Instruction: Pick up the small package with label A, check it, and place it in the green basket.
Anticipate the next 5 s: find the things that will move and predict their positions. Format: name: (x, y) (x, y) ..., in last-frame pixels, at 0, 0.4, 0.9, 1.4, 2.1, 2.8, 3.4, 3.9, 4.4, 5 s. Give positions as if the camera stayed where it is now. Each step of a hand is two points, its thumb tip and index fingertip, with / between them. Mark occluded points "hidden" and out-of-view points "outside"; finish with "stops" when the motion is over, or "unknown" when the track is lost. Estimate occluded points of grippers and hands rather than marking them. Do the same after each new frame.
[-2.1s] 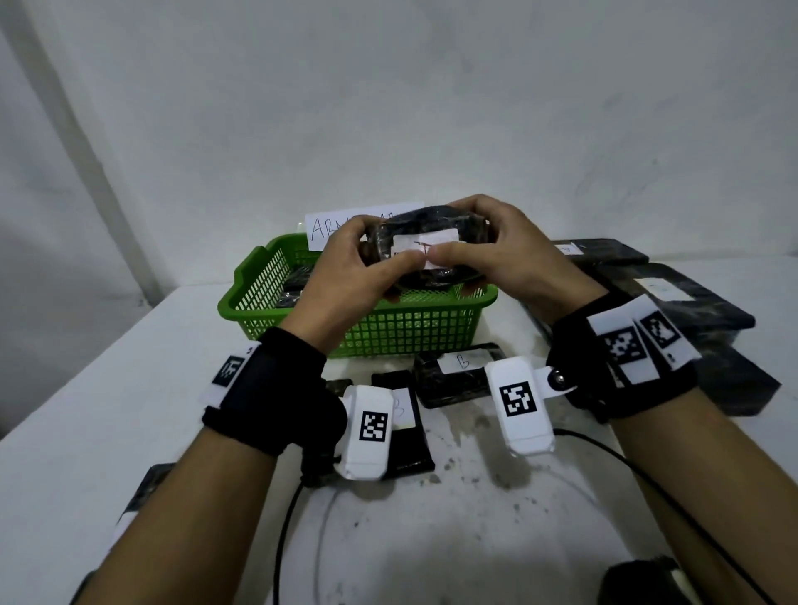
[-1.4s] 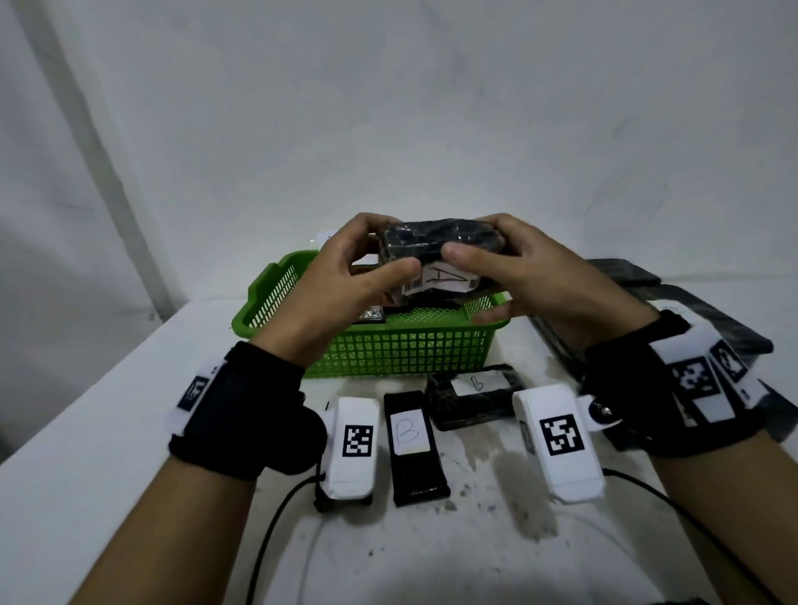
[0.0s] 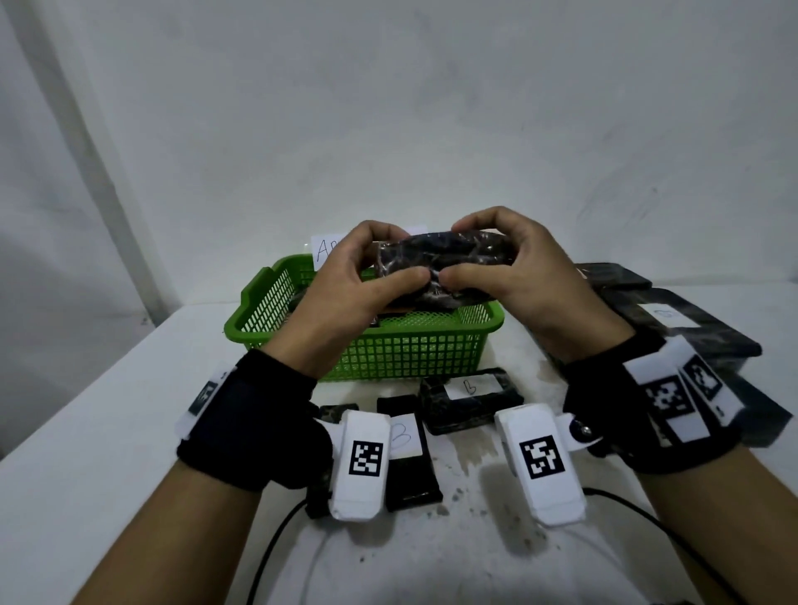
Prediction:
black wrapped package with white barcode label A: (443, 264) (448, 263) (443, 267) (441, 257) (447, 264) (451, 249) (433, 244) (459, 244) (451, 253) (444, 249)
left hand: (425, 273)/(412, 244) (411, 233)/(425, 252) (423, 268)/(410, 246) (412, 241)/(414, 233) (399, 257)/(410, 235) (398, 225)/(414, 208) (411, 244)/(417, 234) (452, 275)/(427, 234) (433, 296)/(428, 224) (396, 217)/(414, 240)
right hand: (436, 279)/(452, 236) (442, 274)/(463, 219) (447, 270)/(452, 238) (441, 282)/(454, 212) (449, 256)/(474, 211) (440, 268)/(452, 217) (425, 283)/(450, 176) (456, 254)/(465, 217) (469, 203)/(459, 226) (441, 250)/(448, 225)

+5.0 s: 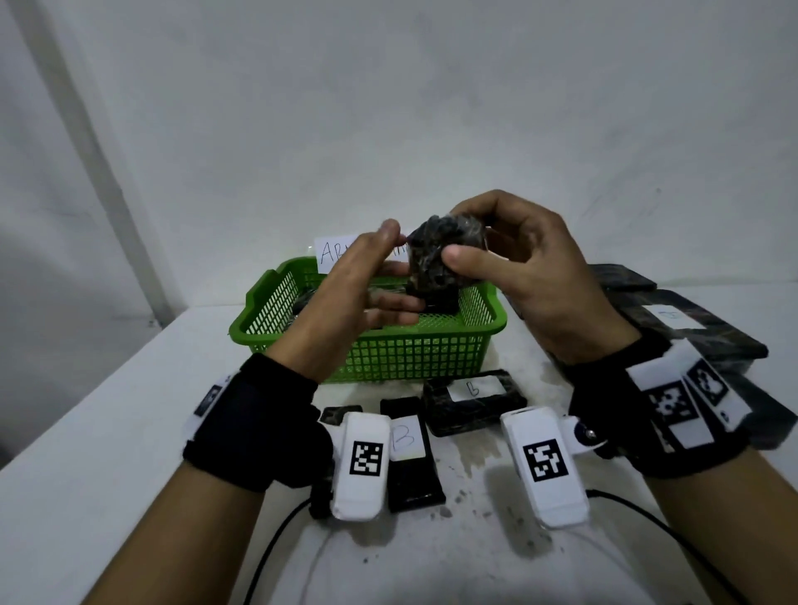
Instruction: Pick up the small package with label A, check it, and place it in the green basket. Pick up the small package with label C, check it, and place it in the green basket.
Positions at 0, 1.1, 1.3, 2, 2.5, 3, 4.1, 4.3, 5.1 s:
black wrapped package with white barcode label A: (445, 252) (439, 274) (440, 269) (412, 237) (429, 260) (418, 290) (416, 310) stops
small black package with cream label C: hidden outside outside outside outside outside outside outside (520, 381)
left hand: (398, 221)/(416, 243) (432, 289)/(416, 226) (432, 291)/(423, 224) (386, 235)/(394, 213) (390, 260)/(393, 254) (383, 274)/(386, 281) (392, 289)/(400, 283) (450, 309)/(453, 310) (472, 317)/(482, 353)
right hand: (443, 252)/(449, 228) (453, 249)/(440, 223) (446, 253)/(447, 236) (439, 258)/(449, 196) (445, 291)/(450, 231) (428, 296)/(419, 280) (418, 259)/(435, 263) (471, 340)/(486, 339) (540, 397)/(515, 340)

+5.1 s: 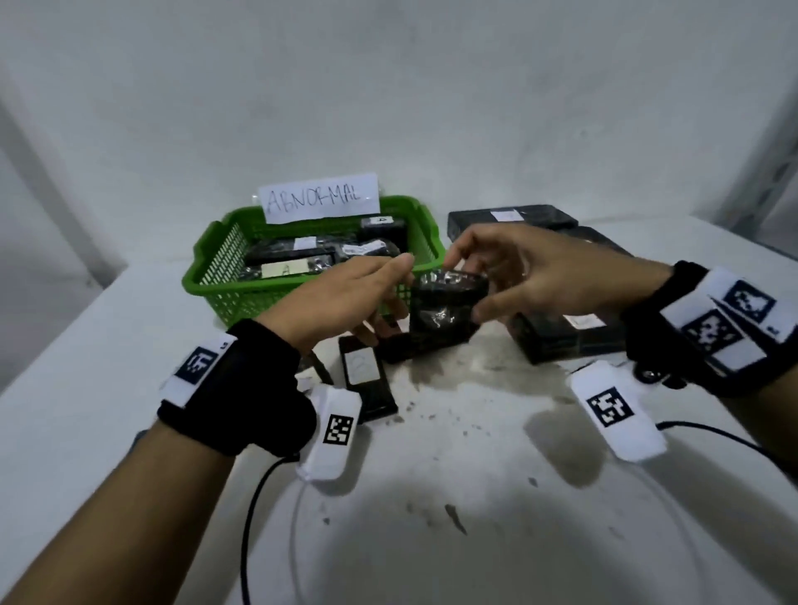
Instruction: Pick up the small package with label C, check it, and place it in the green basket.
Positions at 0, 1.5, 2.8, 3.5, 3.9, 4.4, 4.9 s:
small black package with cream label C: (446, 303) (343, 185) (345, 196) (339, 195) (340, 206) (337, 195) (341, 190)
left hand: (411, 255)/(422, 287) (335, 202)/(336, 169) (329, 200)/(341, 183) (331, 182)/(336, 165) (336, 206)/(329, 187) (320, 185)/(324, 179) (339, 203)/(315, 164)
right hand: (469, 319)/(449, 273) (346, 218)/(357, 178) (347, 190)/(348, 191) (352, 209)/(364, 169) (356, 204)/(359, 187) (346, 204)/(359, 157) (343, 189)/(368, 156)

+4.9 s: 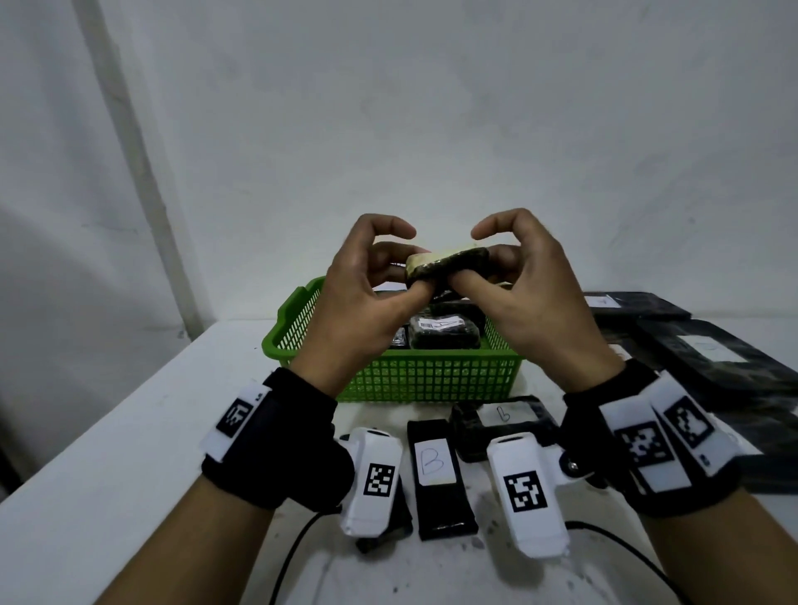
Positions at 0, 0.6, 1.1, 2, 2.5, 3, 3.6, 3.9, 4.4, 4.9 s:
small black package with cream label C: (448, 266) (451, 267) (461, 265) (451, 268) (467, 284) (454, 273) (480, 276) (453, 280) (461, 281) (465, 297)
left hand: (434, 278)/(415, 238) (428, 280)/(422, 232) (421, 267)/(431, 234) (434, 244)/(445, 263) (454, 305)/(445, 253) (449, 306)/(438, 241) (431, 260)/(452, 262) (443, 282)/(434, 255) (450, 308)/(444, 254) (446, 314)/(459, 262)
right hand: (443, 264)/(470, 233) (459, 260)/(462, 233) (463, 260)/(470, 238) (444, 288)/(447, 243) (460, 275)/(462, 243) (466, 261)/(456, 239) (479, 262)/(484, 243) (458, 265)/(457, 220) (469, 269)/(464, 240) (467, 276)/(470, 268)

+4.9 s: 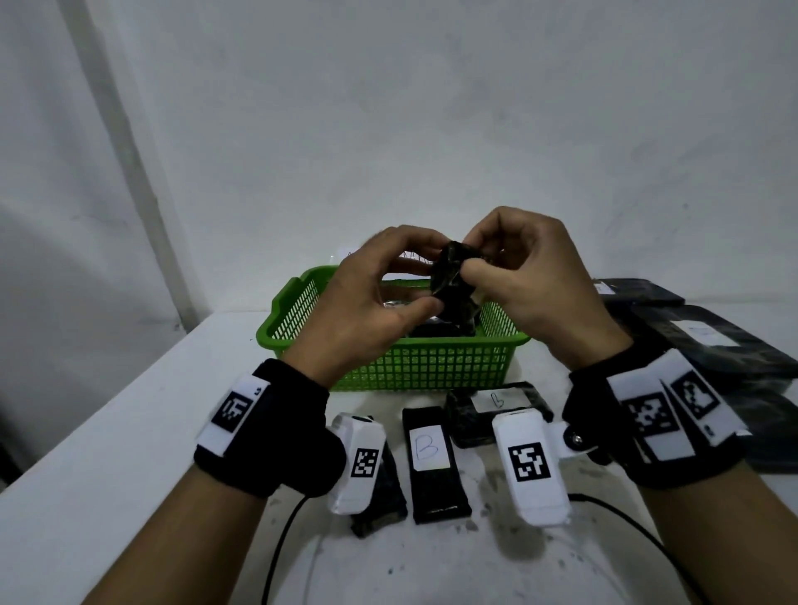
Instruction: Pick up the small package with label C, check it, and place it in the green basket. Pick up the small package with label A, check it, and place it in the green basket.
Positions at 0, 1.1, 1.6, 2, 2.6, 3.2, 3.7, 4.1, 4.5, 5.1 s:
small black package with cream label C: (455, 282) (315, 311) (309, 333) (305, 335) (303, 333) (303, 333) (303, 333) hidden hidden hidden
long black package with white label and blue A: hidden (216, 581) (216, 581) (216, 581) (216, 581) (216, 581) (213, 542) (299, 322) (455, 263) (450, 250)
left hand: (438, 301)/(450, 247) (285, 313)/(288, 293) (287, 313)/(286, 290) (286, 313)/(287, 289) (289, 304)/(286, 286) (212, 329)/(216, 320) (209, 509)/(208, 475) (250, 297)/(250, 302) (421, 242)/(423, 252) (415, 221)/(423, 239)
right hand: (458, 261)/(461, 254) (314, 314)/(321, 306) (314, 340)/(330, 330) (333, 348)/(305, 336) (325, 349)/(322, 317) (241, 298)/(258, 283) (188, 434)/(205, 433) (302, 306)/(309, 302) (452, 247)/(461, 237) (448, 252)/(462, 228)

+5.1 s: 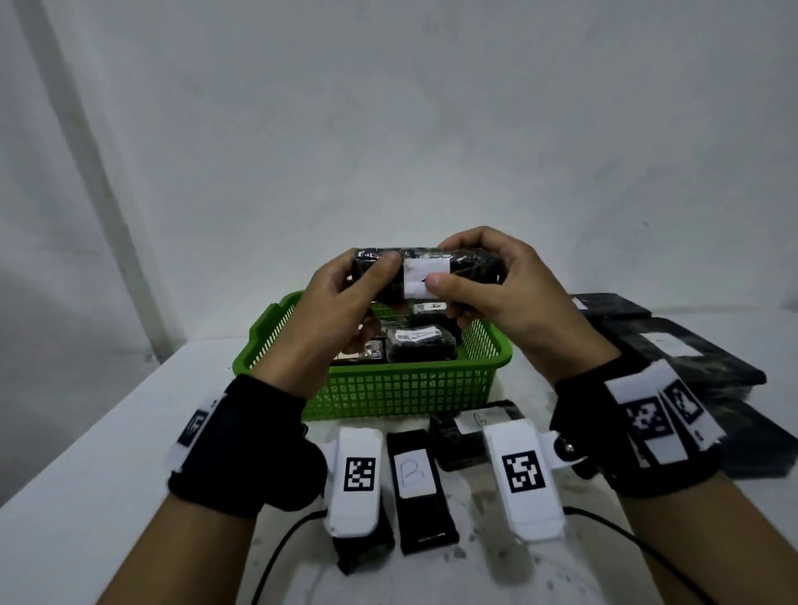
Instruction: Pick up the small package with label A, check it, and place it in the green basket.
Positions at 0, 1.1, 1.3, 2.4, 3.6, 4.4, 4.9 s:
left hand: (392, 250)/(401, 266) (411, 279)/(403, 272) (411, 285)/(398, 272) (401, 250)/(402, 244) (403, 277)/(402, 252) (405, 274)/(420, 252) (416, 258)/(426, 273)
right hand: (425, 279)/(438, 255) (440, 268)/(448, 248) (437, 273)/(451, 252) (444, 276)/(449, 235) (442, 276)/(449, 257) (428, 291)/(445, 242) (435, 316)/(459, 230)

